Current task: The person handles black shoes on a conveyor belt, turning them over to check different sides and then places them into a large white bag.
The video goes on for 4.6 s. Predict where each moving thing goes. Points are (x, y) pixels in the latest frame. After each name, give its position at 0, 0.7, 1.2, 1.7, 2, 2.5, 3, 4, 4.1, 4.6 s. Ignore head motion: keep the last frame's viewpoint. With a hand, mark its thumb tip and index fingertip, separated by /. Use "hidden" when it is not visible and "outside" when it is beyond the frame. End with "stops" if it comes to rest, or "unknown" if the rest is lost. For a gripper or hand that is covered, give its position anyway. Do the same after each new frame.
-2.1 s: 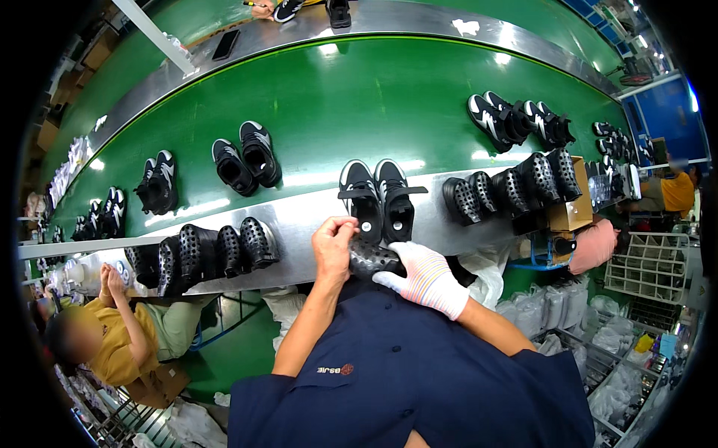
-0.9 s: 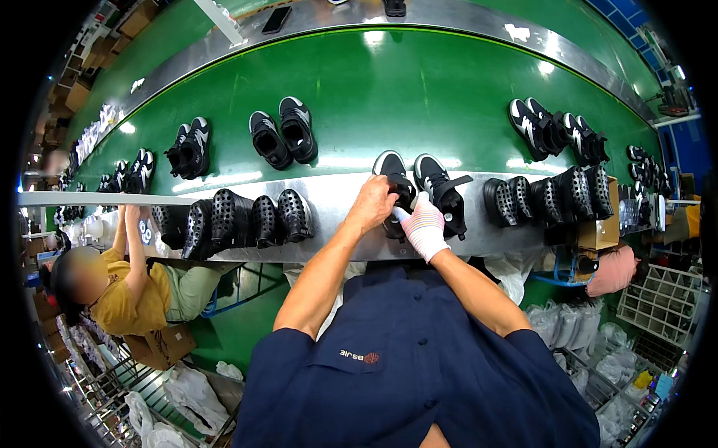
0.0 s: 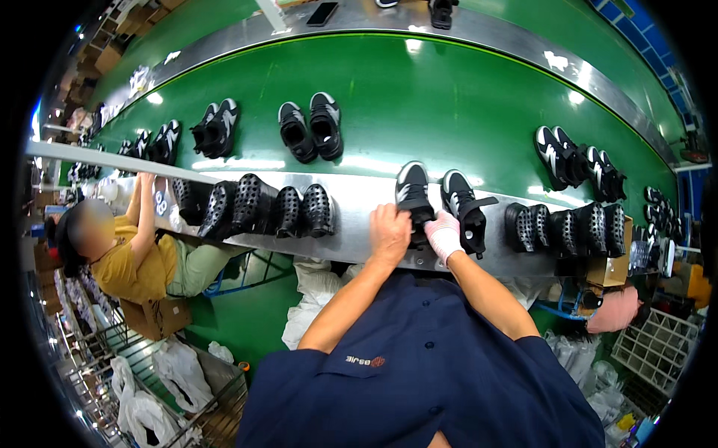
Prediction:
black and white sneaker: (414, 202) (420, 199) (415, 202) (408, 199) (406, 204) (411, 205) (412, 202) (341, 124) stops
black and white sneaker: (463, 211) (463, 211) (447, 202) (446, 198) (446, 199) (447, 200) (441, 208) (374, 125) stops
black and white sneaker: (552, 157) (552, 157) (552, 157) (552, 157) (552, 157) (552, 157) (552, 157) (539, 155) (524, 149) (420, 198)
black and white sneaker: (570, 156) (570, 156) (570, 156) (570, 156) (570, 156) (570, 156) (570, 156) (561, 146) (546, 136) (489, 181)
left hand: (410, 220)/(407, 214) (410, 250)/(415, 235) (430, 261)/(442, 234) (406, 229)/(405, 224) (399, 233)/(398, 232) (448, 253)/(450, 243) (424, 261)/(435, 240) (362, 240)/(358, 230) (370, 261)/(366, 254) (420, 225)/(412, 200)
right hand: (426, 221)/(433, 220) (438, 234)/(446, 232) (451, 232)/(462, 234) (420, 236)/(434, 232) (427, 237)/(434, 234) (465, 224)/(470, 216) (455, 230)/(468, 222) (552, 164)/(555, 165) (536, 153)/(540, 153) (433, 231)/(438, 228)

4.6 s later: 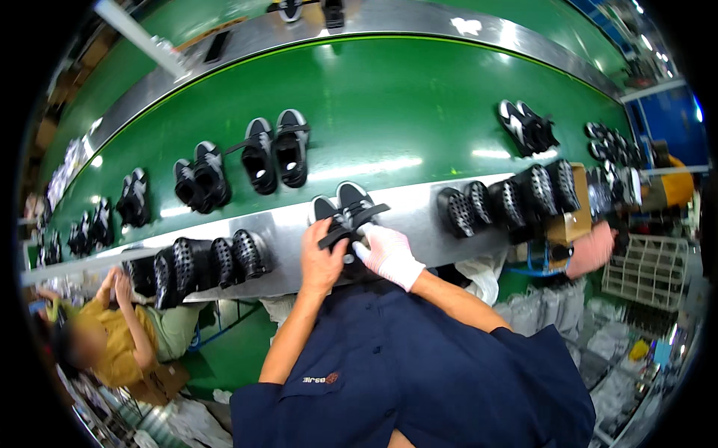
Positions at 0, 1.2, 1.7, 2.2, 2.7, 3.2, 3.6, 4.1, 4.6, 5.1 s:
black and white sneaker: (329, 222) (329, 238) stops
black and white sneaker: (359, 209) (374, 220) (362, 214) (363, 213) (364, 223) (382, 208) (385, 199) (390, 205) stops
black perforated shoe insert: hidden (410, 277) (391, 242) (422, 256) (400, 243) (404, 215) hidden hidden hidden hidden
left hand: (345, 242)/(329, 221) (407, 262)/(401, 249) (369, 233)/(369, 227) (379, 238)/(368, 217) (377, 225)/(375, 223) (394, 233)/(378, 191) (396, 229)/(374, 200) (343, 345)/(349, 346) outside (254, 286)/(244, 291)
right hand: (358, 245)/(364, 239) (417, 299)/(428, 284) (399, 255)/(413, 252) (432, 270)/(447, 266) (417, 255)/(434, 247) (408, 229)/(411, 209) (408, 215)/(411, 209) (403, 210)/(409, 202) (402, 212)/(408, 206) (419, 232)/(431, 231)

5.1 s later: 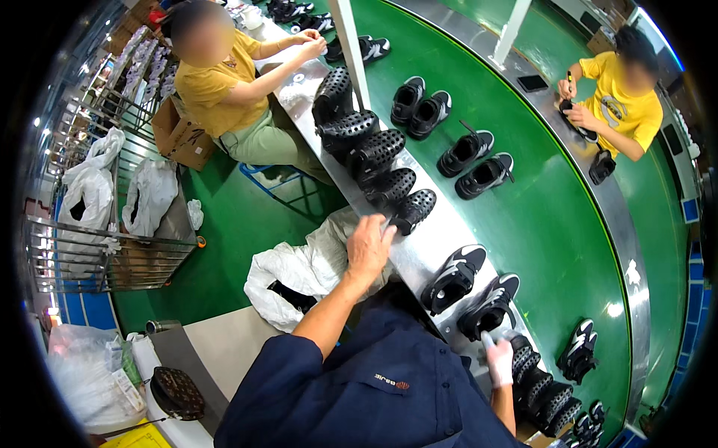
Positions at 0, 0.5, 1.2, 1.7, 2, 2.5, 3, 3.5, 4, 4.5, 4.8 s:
black and white sneaker: (453, 279) (453, 279) (457, 279) (459, 279) (455, 274) (458, 271) (459, 265) (460, 267) (459, 260) (453, 259) (446, 266)
black perforated shoe insert: (413, 211) (413, 205) (441, 307) (447, 300) (467, 317) (472, 300) hidden hidden hidden hidden hidden
left hand: (394, 229)/(383, 219) (410, 227)/(395, 212) (468, 255)/(468, 262) (456, 240)/(450, 246) (440, 271)/(439, 257) (467, 290)/(467, 284) (467, 279)/(464, 274) (452, 275)/(465, 252) (453, 285)/(459, 281) (443, 279)/(449, 277) (420, 285)/(414, 262)
right hand: (485, 339)/(488, 346) (501, 317)/(497, 315) (445, 303)/(443, 287) (435, 311)/(447, 308) (472, 328)/(480, 334) (470, 311)/(483, 317) (461, 287)/(465, 288) (463, 290)/(467, 292) (449, 282)/(459, 282) (444, 283)/(452, 287) (427, 286)/(429, 285)

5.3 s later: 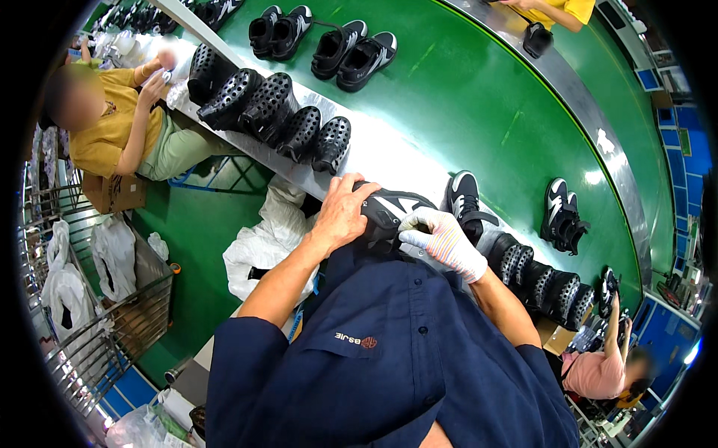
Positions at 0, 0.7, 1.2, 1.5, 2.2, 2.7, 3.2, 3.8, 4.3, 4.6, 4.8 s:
black and white sneaker: (393, 212) (382, 226) (376, 228) (381, 223) (392, 180) (395, 188) (403, 191) (397, 175) (385, 179) stops
black and white sneaker: (466, 204) (466, 204) (466, 204) (466, 204) (466, 204) (466, 204) (466, 204) (466, 204) (456, 203) (446, 203) (447, 204)
left hand: (356, 215)/(376, 187) (361, 211)/(397, 188) (344, 222)/(370, 190) (339, 223)/(354, 190) (392, 213)/(387, 197) (373, 208)/(365, 190) (395, 232)/(375, 194) (387, 214)/(373, 189) (447, 234)/(436, 230) (432, 222)/(421, 221) (433, 226)/(422, 223)
right hand: (403, 239)/(401, 229) (392, 221)/(393, 224) (390, 211)/(394, 206) (421, 207)/(422, 201) (395, 214)/(406, 215) (400, 219)/(396, 213) (404, 228)/(399, 221) (396, 208)/(403, 213) (440, 229)/(442, 234) (418, 222)/(418, 230) (419, 226)/(419, 227)

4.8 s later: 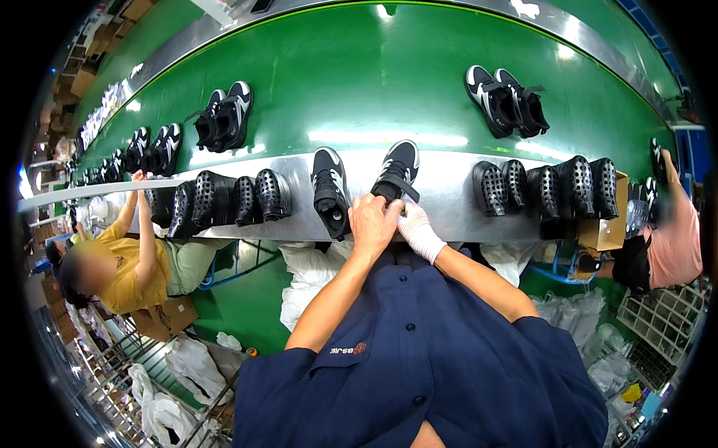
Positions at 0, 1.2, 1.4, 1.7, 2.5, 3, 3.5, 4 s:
black and white sneaker: (330, 193) (330, 193) (330, 193) (330, 193) (330, 193) (336, 181) (340, 166) (268, 111)
black and white sneaker: (396, 176) (390, 178) (392, 179) (401, 177) (391, 175) (368, 174) (373, 167) (302, 109)
black and white sneaker: (488, 101) (488, 101) (488, 101) (488, 101) (488, 101) (488, 101) (488, 101) (461, 94)
black and white sneaker: (521, 102) (521, 102) (521, 102) (521, 102) (521, 102) (521, 102) (521, 102) (493, 91)
left hand: (395, 204)/(384, 208) (383, 199)/(383, 212) (386, 198)/(386, 210) (397, 205)/(391, 197) (397, 202)/(395, 190) (363, 233)/(370, 212) (367, 213)/(365, 200) (295, 154)/(289, 127)
right hand: (390, 210)/(394, 210) (398, 199)/(399, 205) (398, 200)/(401, 207) (423, 202)/(432, 196) (409, 200)/(418, 200) (382, 202)/(390, 202) (402, 193)/(409, 185) (496, 115)/(516, 113)

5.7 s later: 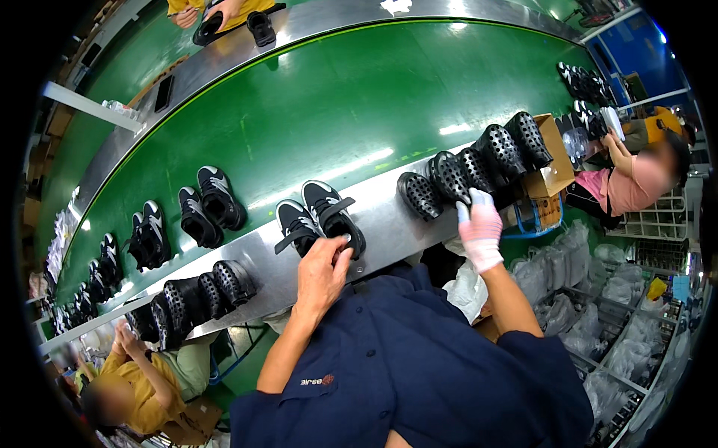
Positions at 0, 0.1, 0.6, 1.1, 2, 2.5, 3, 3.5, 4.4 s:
black and white sneaker: (333, 216) (328, 209) (327, 208) (345, 200) (344, 212) stops
black perforated shoe insert: (450, 177) (427, 204) (365, 248) (364, 219) hidden hidden hidden hidden hidden
black perforated shoe insert: (211, 295) (211, 295) (211, 295) (211, 295) (211, 295) (211, 295) (286, 243) (330, 284) (327, 248)
left hand: (352, 252)/(346, 236) (374, 246)/(358, 211) (345, 232)/(329, 215) (355, 215)/(353, 209) (325, 260)/(305, 251) (232, 305)/(216, 309) (278, 292)/(255, 281) (301, 253)/(299, 252) (313, 235)/(312, 228)
right hand: (456, 207)/(467, 192) (446, 230)/(453, 209) (380, 269)/(398, 262) (369, 227)/(372, 223) (360, 225)/(369, 215) (377, 236)/(384, 237) (284, 269)/(288, 257) (326, 296)/(337, 268) (329, 255)/(331, 249)

